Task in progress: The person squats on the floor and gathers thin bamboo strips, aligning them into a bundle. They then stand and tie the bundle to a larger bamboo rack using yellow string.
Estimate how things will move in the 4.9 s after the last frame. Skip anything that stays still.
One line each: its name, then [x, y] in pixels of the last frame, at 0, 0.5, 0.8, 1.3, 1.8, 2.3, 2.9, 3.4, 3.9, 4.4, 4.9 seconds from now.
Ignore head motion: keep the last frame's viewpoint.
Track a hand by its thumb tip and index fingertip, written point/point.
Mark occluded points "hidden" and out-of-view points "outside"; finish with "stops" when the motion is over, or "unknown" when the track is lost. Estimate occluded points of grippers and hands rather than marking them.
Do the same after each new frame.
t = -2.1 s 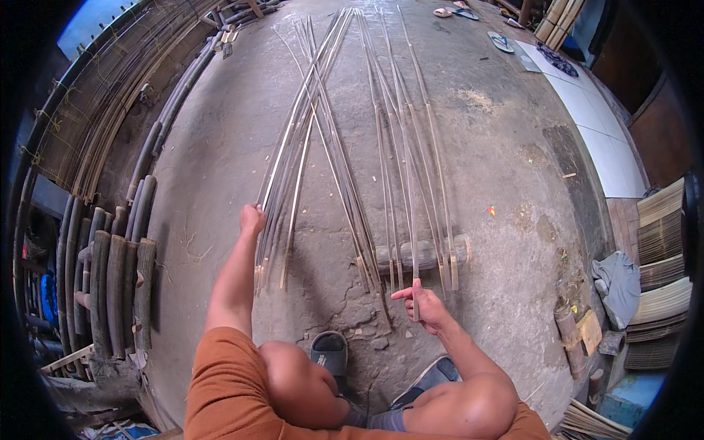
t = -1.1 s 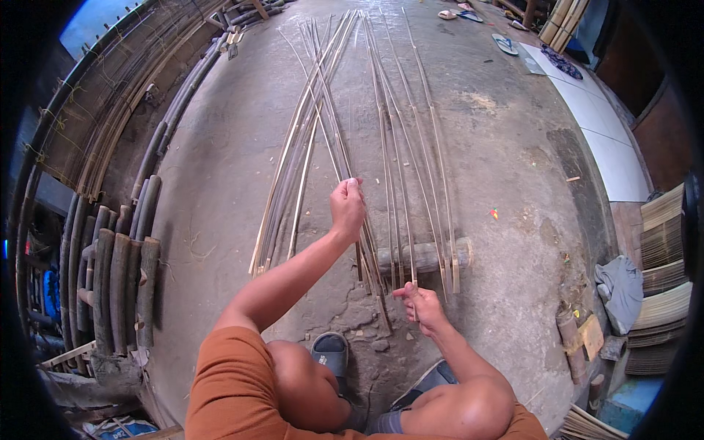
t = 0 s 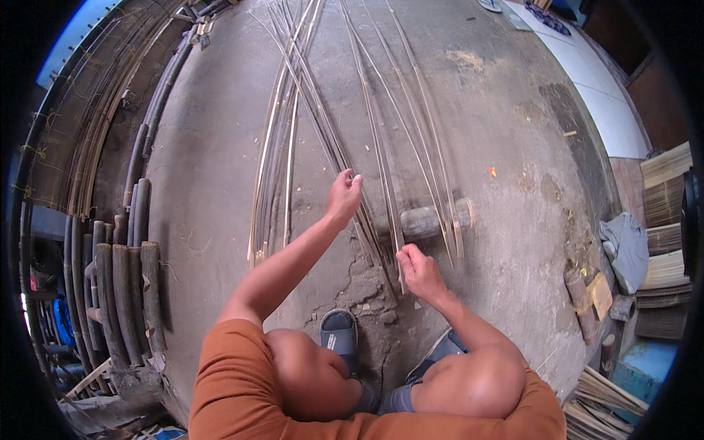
bundle of thin bamboo strips: [374, 132] [382, 156] [378, 165] [385, 183] [388, 181] [387, 179] [387, 179] [391, 180] [390, 180] [387, 180] [398, 183]
left hand: [359, 174]/[355, 174] [382, 210]/[384, 213] [374, 221]/[373, 224] [390, 219]/[388, 225] [395, 218]/[392, 222] [395, 218]/[396, 223] [395, 223]/[398, 230] [393, 217]/[403, 227] [401, 221]/[404, 229] [398, 222]/[400, 228] [405, 223]/[407, 228]
right hand: [402, 254]/[403, 254] [411, 245]/[413, 243] [396, 259]/[396, 262] [402, 278]/[401, 278] [411, 264]/[403, 266] [405, 271]/[403, 266] [421, 263]/[420, 263] [408, 267]/[406, 268] [405, 273]/[404, 265] [445, 240]/[455, 232] [420, 276]/[421, 280]

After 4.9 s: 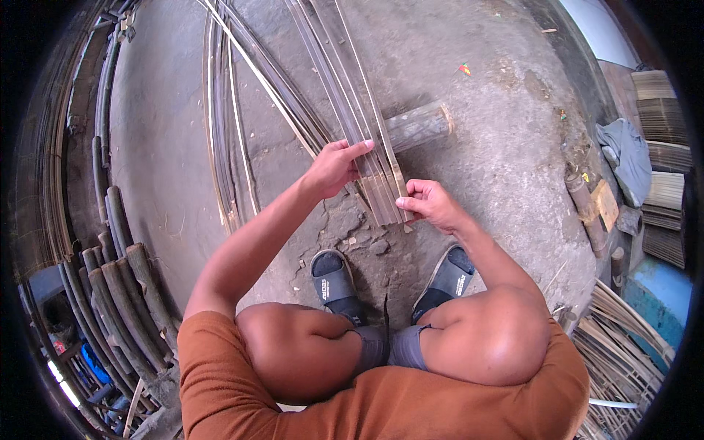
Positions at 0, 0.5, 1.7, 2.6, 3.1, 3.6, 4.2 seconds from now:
bundle of thin bamboo strips: [350, 99] [351, 102] [345, 100] [349, 97] [350, 95] [348, 89] [323, 42]
left hand: [369, 143]/[373, 147] [366, 142]/[372, 149] [369, 146]/[373, 148] [374, 141]/[378, 144] [372, 139]/[378, 144] [365, 135]/[373, 149] [236, 114]/[244, 123]
right hand: [400, 200]/[402, 204] [399, 195]/[397, 194] [401, 195]/[398, 198] [385, 200]/[384, 206] [389, 201]/[384, 206] [385, 202]/[380, 200] [387, 201]/[385, 207]

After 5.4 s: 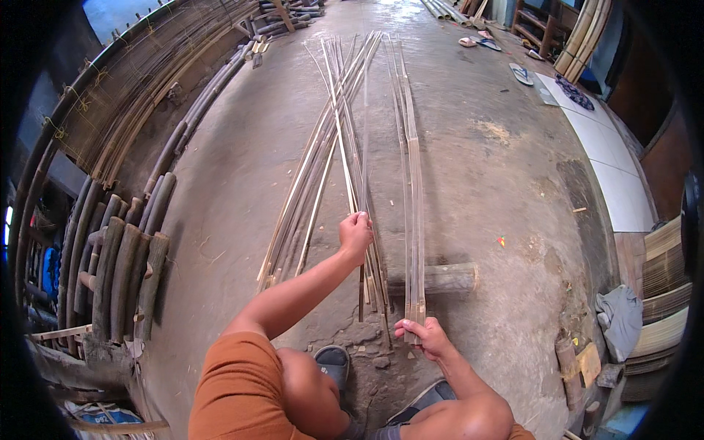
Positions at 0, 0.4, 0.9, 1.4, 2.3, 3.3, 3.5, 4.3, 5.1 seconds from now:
short thick bamboo log: [432, 279] [432, 279] [432, 279] [432, 279] [432, 279] [432, 279] [432, 279] [431, 285] [540, 437]
long thin bamboo strip: hidden hidden hidden hidden [423, 176] [419, 174] [424, 177] hidden [393, 150]
left hand: [364, 213]/[371, 215] [363, 212]/[366, 217] [362, 205]/[367, 213] [284, 216]/[280, 215] [357, 208]/[365, 213] [298, 200]/[296, 199] [283, 211]/[282, 210] [391, 219]/[393, 220] [370, 191]/[370, 195]
right hand: [406, 322]/[398, 327] [408, 322]/[400, 326] [404, 319]/[395, 322] [405, 320]/[396, 323] [409, 312]/[394, 319] [413, 308]/[393, 320] [411, 309]/[395, 320] [420, 291]/[425, 265] [553, 426]/outside

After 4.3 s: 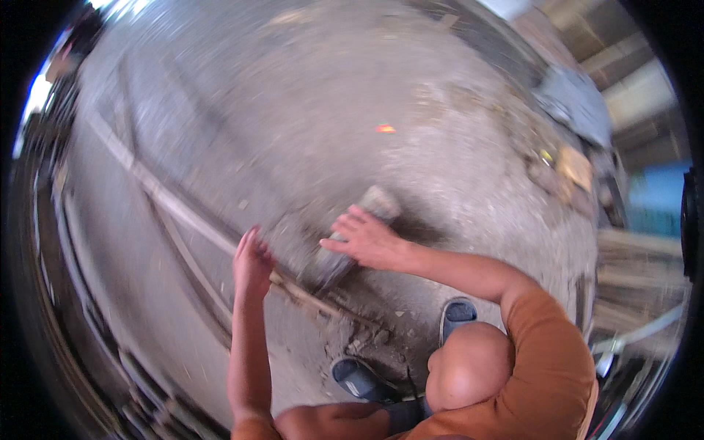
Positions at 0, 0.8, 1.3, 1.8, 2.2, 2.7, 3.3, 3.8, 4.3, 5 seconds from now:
short thick bamboo log: [354, 236] [577, 252] [564, 242] [564, 242] hidden hidden hidden hidden hidden hidden
long thin bamboo strip: hidden [187, 171] [106, 287] hidden hidden hidden hidden hidden hidden hidden
left hand: [253, 233]/[258, 226] [209, 235]/[214, 234] [127, 363]/[142, 361] unknown
right hand: [347, 264]/[326, 242] [583, 246]/[585, 264] [523, 351]/[526, 343] [606, 342]/[598, 341] [417, 334]/[370, 245] outside [32, 280]/[38, 280] unknown

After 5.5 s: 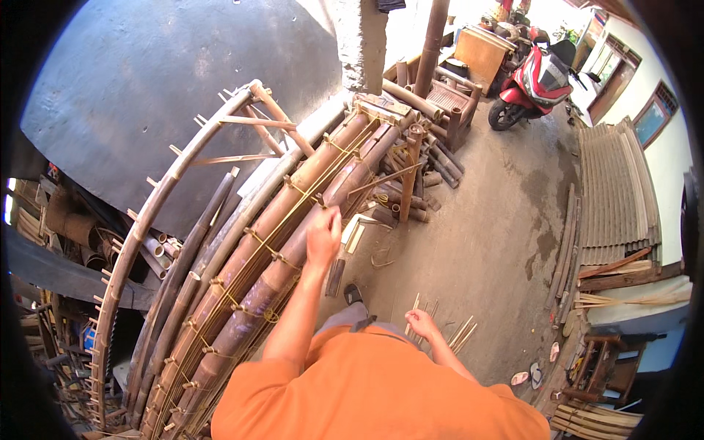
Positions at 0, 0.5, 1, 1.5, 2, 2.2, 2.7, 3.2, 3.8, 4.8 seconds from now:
yellow string: [341, 151] [341, 151] [334, 142] [349, 180] [339, 155] [336, 149] stops
left hand: [338, 214]/[337, 210] [329, 165]/[327, 168] [336, 170]/[328, 167] [336, 162]/[336, 167] [303, 149]/[300, 153] [363, 135]/[359, 135] [367, 125]/[366, 129] [334, 91]/[338, 96] [289, 205]/[286, 209] [270, 165]/[271, 170]
right hand: [408, 313]/[408, 314] [405, 219]/[402, 222] [349, 141]/[351, 146] [355, 173]/[369, 176] [385, 165]/[381, 167] [409, 135]/[406, 137] [340, 111]/[348, 117] [405, 155]/[413, 161] [336, 204]/[328, 214] [334, 245]/[345, 244]

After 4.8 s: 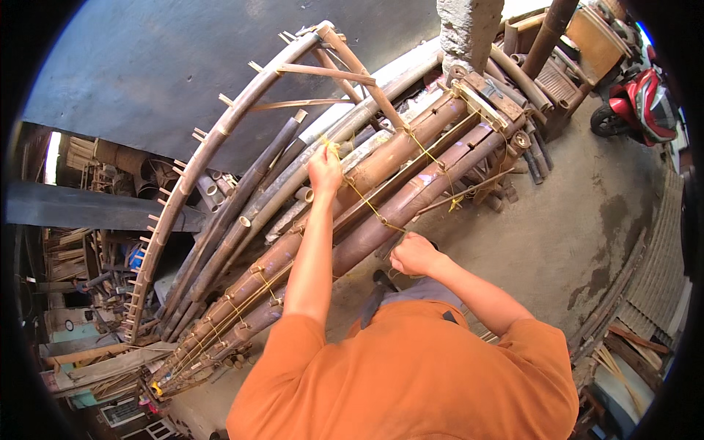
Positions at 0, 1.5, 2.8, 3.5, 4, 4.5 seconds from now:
yellow string: [238, 311] [238, 311] hidden [249, 285] [257, 300] [277, 277]
left hand: [336, 146]/[337, 148] [289, 200]/[291, 198] [257, 230]/[259, 228] [245, 299]/[249, 294] [223, 282]/[231, 281] [172, 271]/[169, 268]
right hand: [391, 260]/[403, 259] [319, 316]/[312, 307] [284, 332]/[286, 327] [221, 283]/[237, 275] [258, 350]/[272, 351] [326, 348]/[314, 346]

